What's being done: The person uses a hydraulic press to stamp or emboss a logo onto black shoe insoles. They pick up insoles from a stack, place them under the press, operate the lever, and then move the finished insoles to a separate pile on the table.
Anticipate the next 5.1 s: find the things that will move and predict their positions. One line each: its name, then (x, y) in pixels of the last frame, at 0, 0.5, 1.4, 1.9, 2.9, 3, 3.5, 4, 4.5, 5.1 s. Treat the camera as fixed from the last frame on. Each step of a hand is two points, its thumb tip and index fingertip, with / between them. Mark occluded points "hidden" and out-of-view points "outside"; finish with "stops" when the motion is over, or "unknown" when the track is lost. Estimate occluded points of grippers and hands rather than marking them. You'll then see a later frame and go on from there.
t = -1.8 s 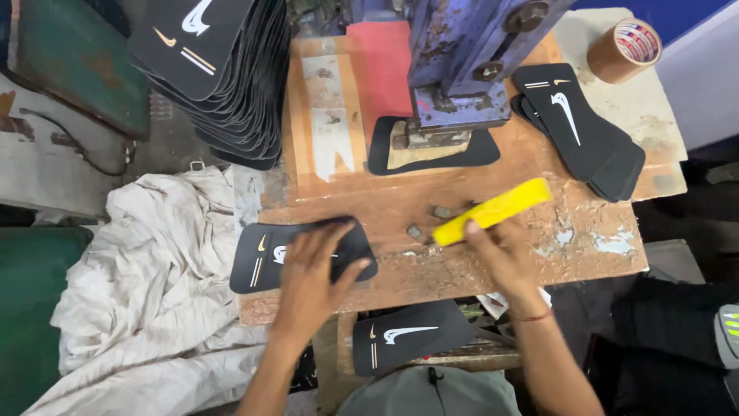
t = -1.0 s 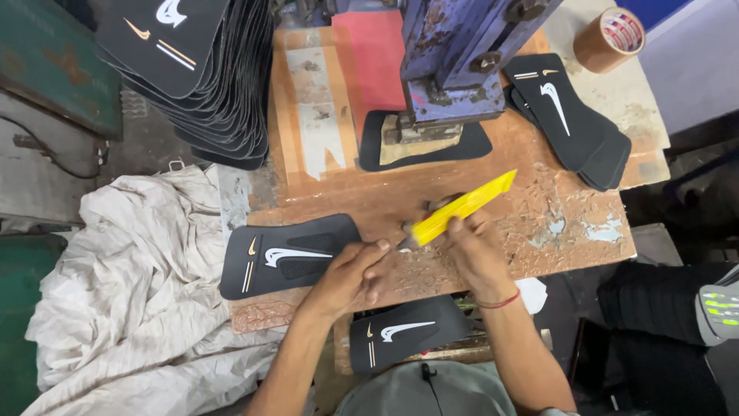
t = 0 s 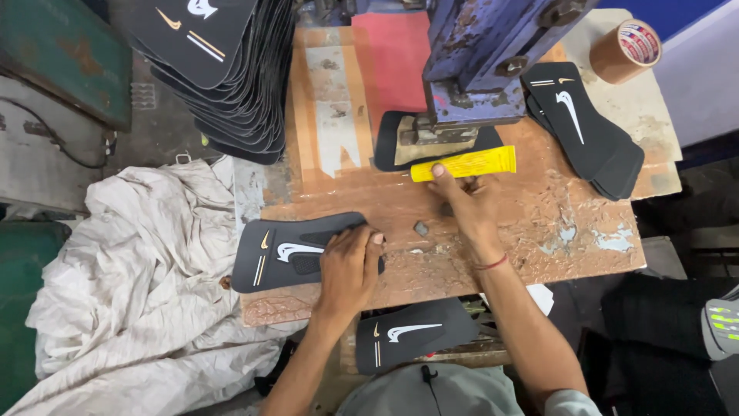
yellow glue tube: (464, 165) (457, 165) (462, 177) (536, 166) (531, 173) (536, 180) (442, 153) (420, 138) (413, 138) (456, 171)
right hand: (440, 169)/(440, 162) (431, 170)/(433, 166) (434, 189)/(441, 177) (512, 166)/(513, 166) (502, 174)/(510, 167) (504, 185)/(512, 179) (415, 156)/(424, 148) (394, 143)/(407, 145) (387, 143)/(402, 139) (429, 172)/(431, 164)

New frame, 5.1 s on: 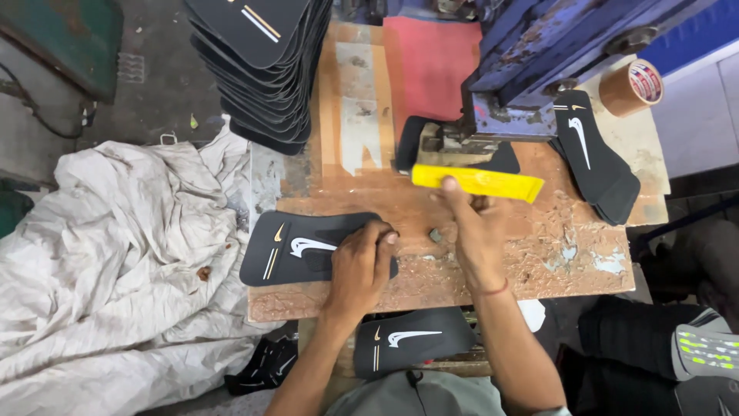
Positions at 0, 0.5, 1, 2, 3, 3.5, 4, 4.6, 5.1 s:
yellow glue tube: (477, 183) (458, 215) (461, 222) (481, 229) (470, 217) outside hidden hidden hidden
left hand: (393, 237)/(390, 238) (382, 230)/(382, 227) (400, 243)/(402, 229) (419, 245)/(418, 232) (433, 252)/(442, 203) outside outside (386, 186)/(397, 161) (387, 185)/(397, 163)
right hand: (450, 181)/(451, 174) (441, 219)/(431, 212) (442, 230)/(437, 224) (456, 239)/(454, 229) (448, 225)/(439, 219) (490, 259)/(485, 242) (439, 256)/(458, 205) (393, 226)/(409, 178) (394, 222)/(405, 178)

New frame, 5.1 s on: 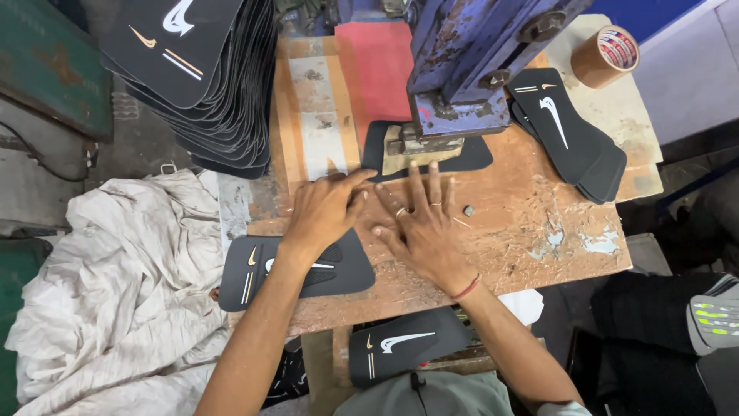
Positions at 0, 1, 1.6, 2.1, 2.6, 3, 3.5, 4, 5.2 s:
left hand: (363, 195)/(371, 171) (364, 196)/(374, 172) (369, 198)/(377, 175) (369, 199)/(378, 176) (369, 198)/(377, 174) (342, 180)/(342, 165) (319, 166)/(308, 152) stops
right hand: (375, 230)/(380, 185) (393, 234)/(400, 197) (447, 217)/(457, 176) (458, 211)/(467, 175) (453, 208)/(466, 170) (458, 212)/(474, 195) (337, 209)/(352, 157) (330, 193)/(360, 145) (335, 184)/(362, 140)

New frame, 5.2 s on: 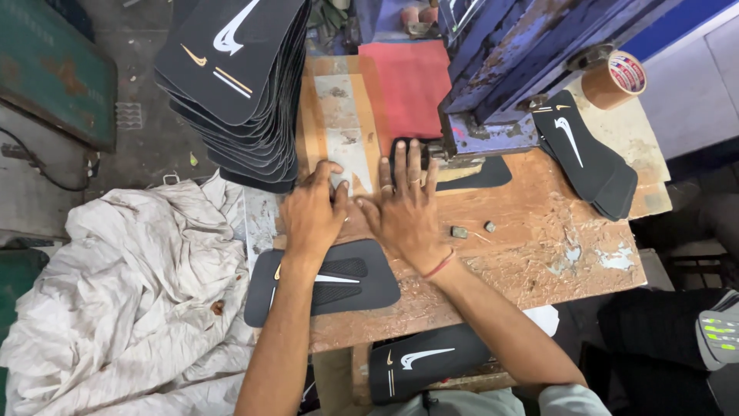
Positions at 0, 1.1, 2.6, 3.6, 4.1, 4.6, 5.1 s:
small grey block: (458, 232) (458, 232) (424, 268) (380, 181) (375, 183) (380, 187) hidden
small grey block: (436, 258) (436, 258) (436, 258) (436, 258) (436, 258) (437, 247) (431, 241)
left hand: (345, 185)/(336, 172) (347, 190)/(339, 173) (419, 280)/(422, 254) (377, 190)/(389, 174) (379, 192)/(387, 180) (379, 192)/(379, 175) (391, 214)/(399, 204)
right hand: (358, 203)/(385, 161) (462, 272)/(464, 251) (447, 276)/(454, 254) (465, 259)/(466, 249) (462, 264)/(463, 251) (444, 257)/(441, 243) (442, 250)/(439, 241)

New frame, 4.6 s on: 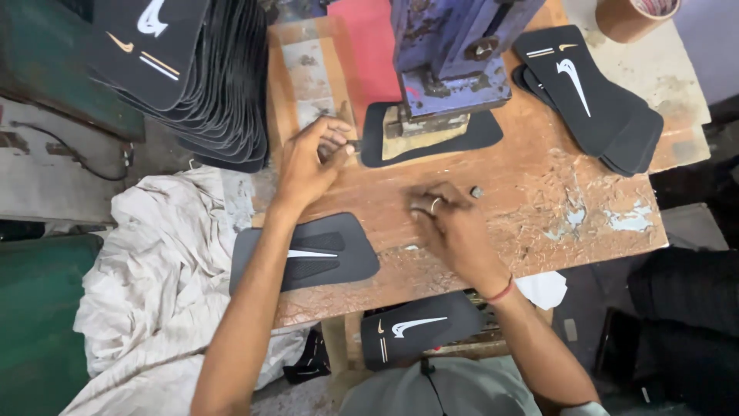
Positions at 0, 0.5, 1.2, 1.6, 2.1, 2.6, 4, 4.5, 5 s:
small grey block: (413, 206) (407, 200) (404, 202) (401, 201) (388, 173) (383, 170) (383, 167) hidden hidden
left hand: (350, 151)/(348, 133) (362, 173)/(369, 162) (360, 171)/(368, 161) (358, 172)/(372, 163) (357, 171)/(372, 161) (358, 171)/(371, 161) (391, 177)/(384, 157) (445, 170)/(450, 140) (442, 170)/(452, 141)
right hand: (415, 215)/(411, 201) (412, 208)/(408, 199) (407, 209)/(399, 199) (395, 210)/(393, 193) (382, 181)/(391, 168) (378, 175)/(387, 166) (470, 190)/(474, 181) (478, 181)/(477, 173) (468, 180)/(474, 170)

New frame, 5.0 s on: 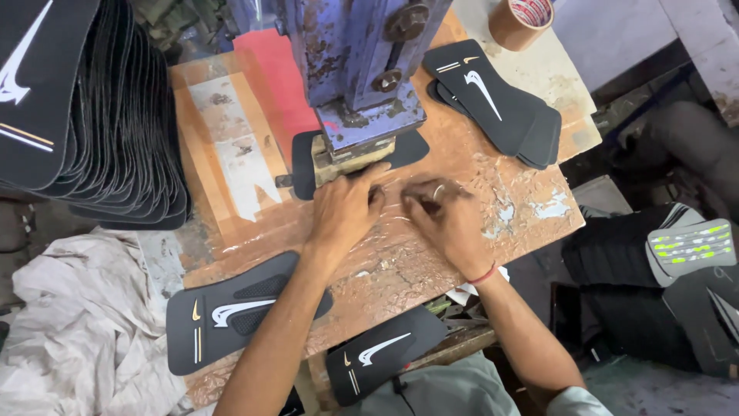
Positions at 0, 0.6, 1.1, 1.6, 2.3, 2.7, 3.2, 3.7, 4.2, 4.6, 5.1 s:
black insole with white logo: (246, 310) (246, 310) (246, 310) (246, 310) (244, 320) outside outside stops
black insole with white logo: (486, 96) (486, 96) (486, 96) (486, 96) (486, 96) (486, 96) (499, 95) (448, 194) (429, 208) stops
black insole with white logo: (359, 158) (359, 158) (359, 158) (359, 158) (359, 158) (359, 158) (359, 158) (359, 158) (359, 158) (359, 158) (333, 177)
small grey block: (408, 196) (391, 173) (395, 171) (388, 168) (380, 164) (380, 164) (380, 164) (380, 164) (380, 164) (380, 164) hidden
left hand: (381, 192)/(384, 163) (382, 194)/(384, 163) (381, 191)/(386, 162) (380, 192)/(379, 162) (241, 302)/(223, 293) outside (254, 221)/(245, 207) (276, 248)/(259, 228) (277, 251)/(262, 229) (278, 204)/(247, 178) (270, 200)/(258, 214)
right hand: (406, 200)/(410, 188) (390, 179)/(403, 168) (400, 186)/(400, 176) (398, 185)/(405, 181) (409, 243)/(400, 231) (411, 239)/(405, 232) (475, 123)/(500, 90) (471, 222)/(466, 199) (409, 246)/(416, 225) (416, 239)/(423, 224) (416, 237)/(420, 223)

